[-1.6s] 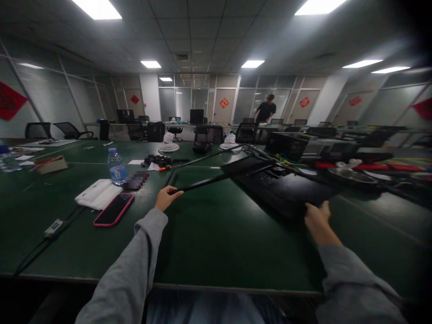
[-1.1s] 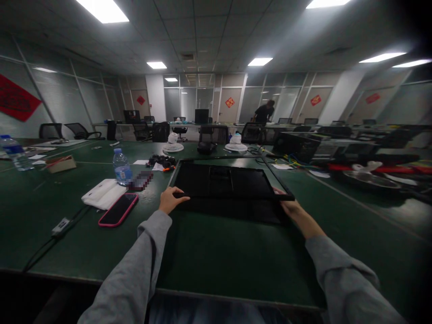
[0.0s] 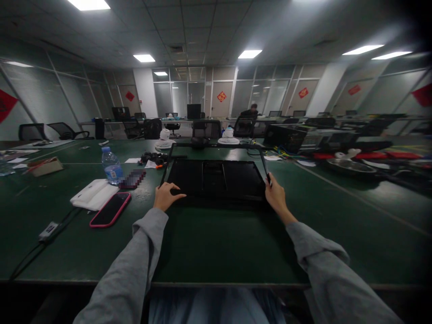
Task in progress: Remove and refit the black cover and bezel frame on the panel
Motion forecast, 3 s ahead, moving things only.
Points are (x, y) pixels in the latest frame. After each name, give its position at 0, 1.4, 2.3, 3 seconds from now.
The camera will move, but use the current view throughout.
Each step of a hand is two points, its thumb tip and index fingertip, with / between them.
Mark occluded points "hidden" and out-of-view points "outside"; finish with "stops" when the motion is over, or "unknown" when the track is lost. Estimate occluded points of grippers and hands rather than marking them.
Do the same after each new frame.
black rectangular bezel frame: (217, 169) (217, 179) stops
left hand: (184, 195)/(178, 190) (176, 188)/(177, 188) (168, 188)/(168, 184) (168, 188)/(167, 184)
right hand: (266, 182)/(269, 173) (266, 188)/(266, 180) stops

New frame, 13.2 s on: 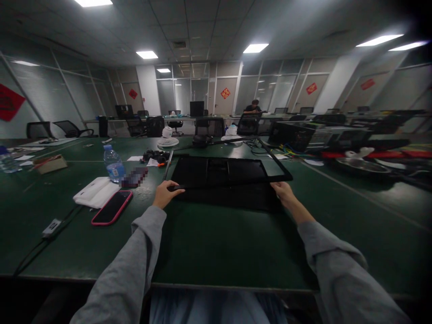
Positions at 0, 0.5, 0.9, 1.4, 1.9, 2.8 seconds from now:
black rectangular bezel frame: (221, 164) (222, 176) stops
left hand: (183, 190)/(177, 187) (186, 195)/(181, 191) (186, 197)/(182, 193) (170, 186)/(170, 180) stops
right hand: (268, 179)/(267, 176) (266, 186)/(265, 181) (270, 190)/(269, 179) stops

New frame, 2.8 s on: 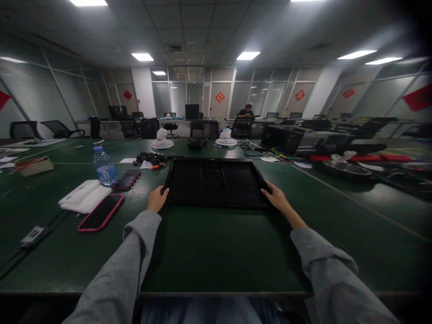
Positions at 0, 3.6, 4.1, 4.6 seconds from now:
black rectangular bezel frame: (215, 181) (264, 158) (213, 180) (207, 187)
black monitor back cover: (215, 183) (346, 190) stops
left hand: (167, 189)/(165, 186) (157, 187)/(158, 184) (162, 189)/(162, 185) (160, 194)/(159, 191)
right hand: (263, 189)/(262, 181) (289, 179)/(309, 167) (260, 187)/(264, 179) (256, 193)/(252, 186)

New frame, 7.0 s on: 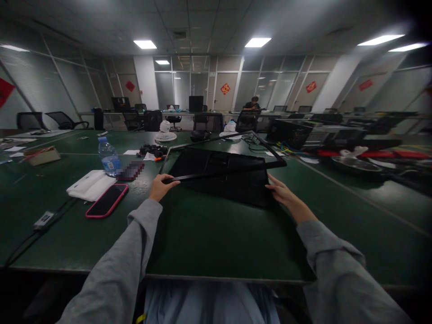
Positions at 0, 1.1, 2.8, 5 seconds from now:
black rectangular bezel frame: (219, 157) (216, 174) (215, 177) (288, 153)
black monitor back cover: (221, 175) (216, 175) (215, 179) (356, 183)
left hand: (178, 183)/(173, 179) (177, 186)/(174, 185) (166, 178)/(162, 181) (162, 180)/(163, 178)
right hand: (265, 183)/(264, 174) (263, 186)/(260, 176) (258, 180)/(257, 178) (293, 173)/(306, 160)

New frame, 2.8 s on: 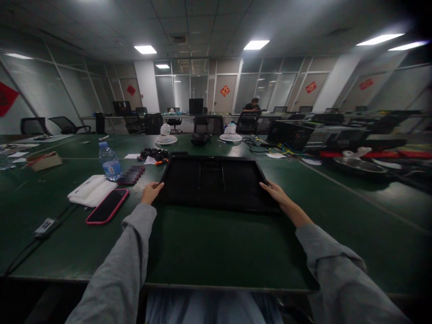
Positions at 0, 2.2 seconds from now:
black rectangular bezel frame: (215, 181) (289, 155)
black monitor back cover: (215, 183) (358, 187)
right hand: (259, 183)/(258, 181) (294, 177)/(307, 163)

